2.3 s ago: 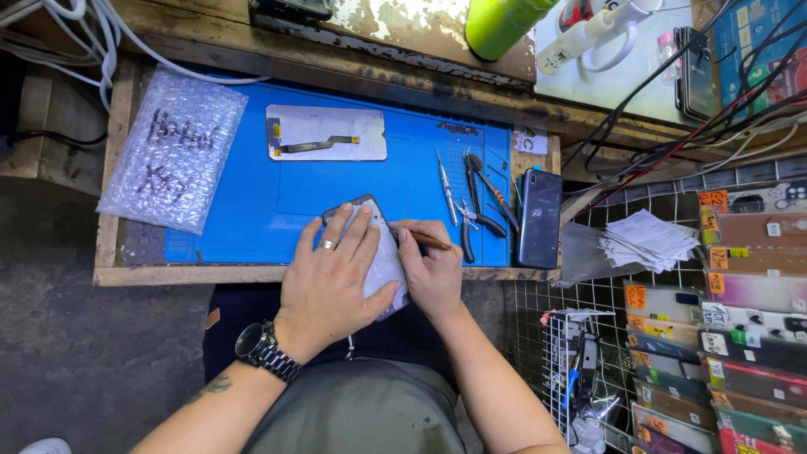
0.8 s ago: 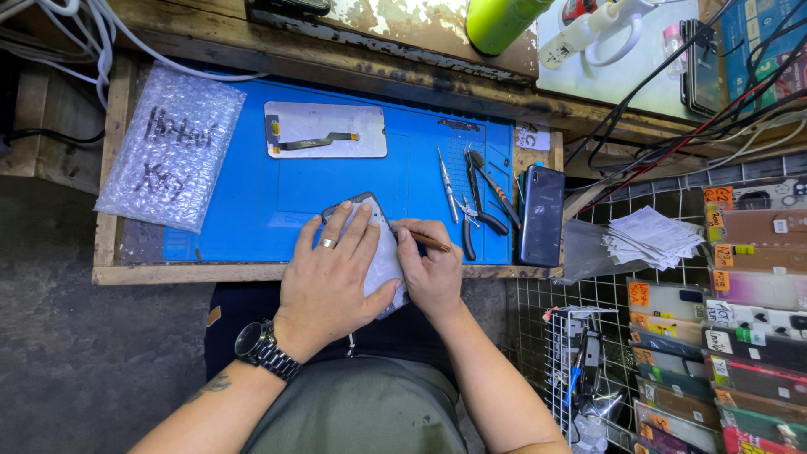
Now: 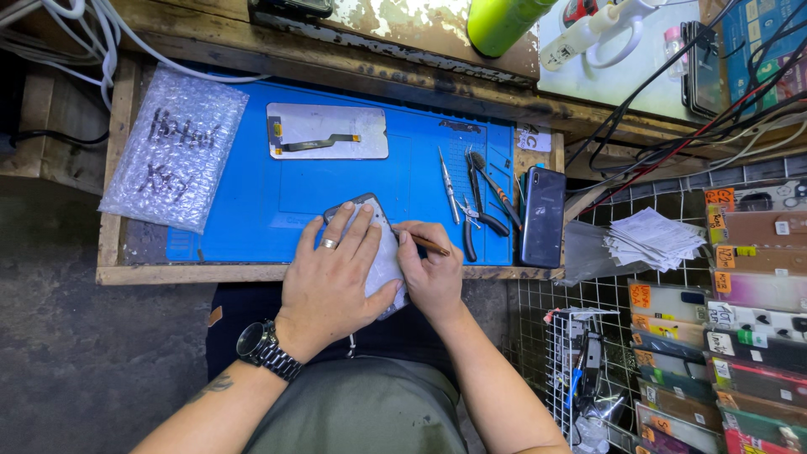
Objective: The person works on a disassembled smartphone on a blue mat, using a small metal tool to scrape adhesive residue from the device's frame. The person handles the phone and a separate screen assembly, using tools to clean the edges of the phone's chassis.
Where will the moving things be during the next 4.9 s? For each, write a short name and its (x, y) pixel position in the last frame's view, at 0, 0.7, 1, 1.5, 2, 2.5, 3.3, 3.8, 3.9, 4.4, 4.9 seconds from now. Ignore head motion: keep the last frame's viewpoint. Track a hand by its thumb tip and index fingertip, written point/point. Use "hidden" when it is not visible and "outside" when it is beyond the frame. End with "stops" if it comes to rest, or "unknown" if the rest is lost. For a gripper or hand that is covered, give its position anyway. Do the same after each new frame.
thin brown-handled scraping tool: (424, 243) (424, 244) (426, 245) (426, 246) (427, 249) (434, 260) (439, 270) (443, 278) (442, 280) (447, 274) (448, 264)
right hand: (402, 233)/(404, 229) (402, 235)/(404, 231) (404, 236)/(405, 232) (403, 237)/(405, 232) (406, 240)/(406, 235) (412, 250)/(414, 246) (417, 260)/(418, 257) (418, 267)/(420, 265) (419, 268)/(422, 267) (427, 265)/(428, 260) (424, 255)/(424, 249)

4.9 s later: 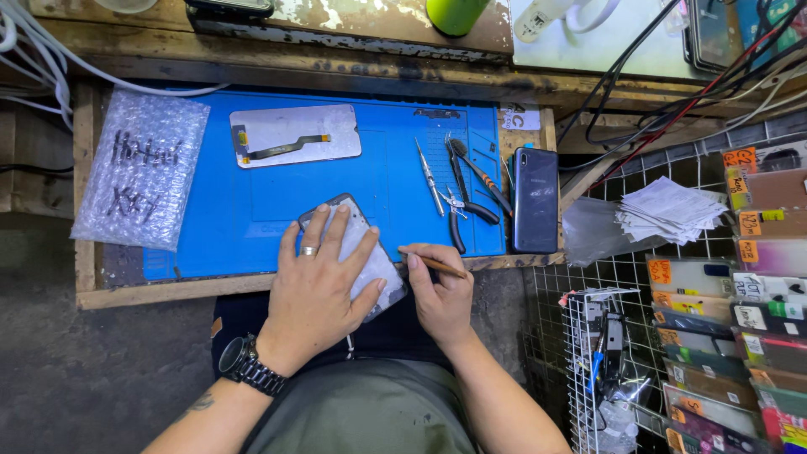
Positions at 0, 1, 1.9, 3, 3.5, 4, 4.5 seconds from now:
gray smartphone chassis: (357, 257) (360, 251) (350, 252) (337, 248) (319, 244) stops
thin brown-handled scraping tool: (439, 265) (410, 230) (398, 243) (417, 235) (423, 221) (418, 214) hidden
clear plastic bottle with green cap: (129, 4) (129, 4) (129, 4) (129, 4) (129, 4) (129, 4) outside
left hand: (381, 282)/(369, 228) (378, 266)/(351, 206) (377, 262)/(347, 204) (339, 254)/(336, 206) (316, 249)/(331, 210) (167, 71)/outside outside
right hand: (413, 257)/(413, 251) (394, 227)/(394, 214) (380, 241)/(382, 231) (397, 231)/(401, 208) (406, 220)/(410, 198) (392, 228)/(403, 196) (389, 226)/(399, 193)

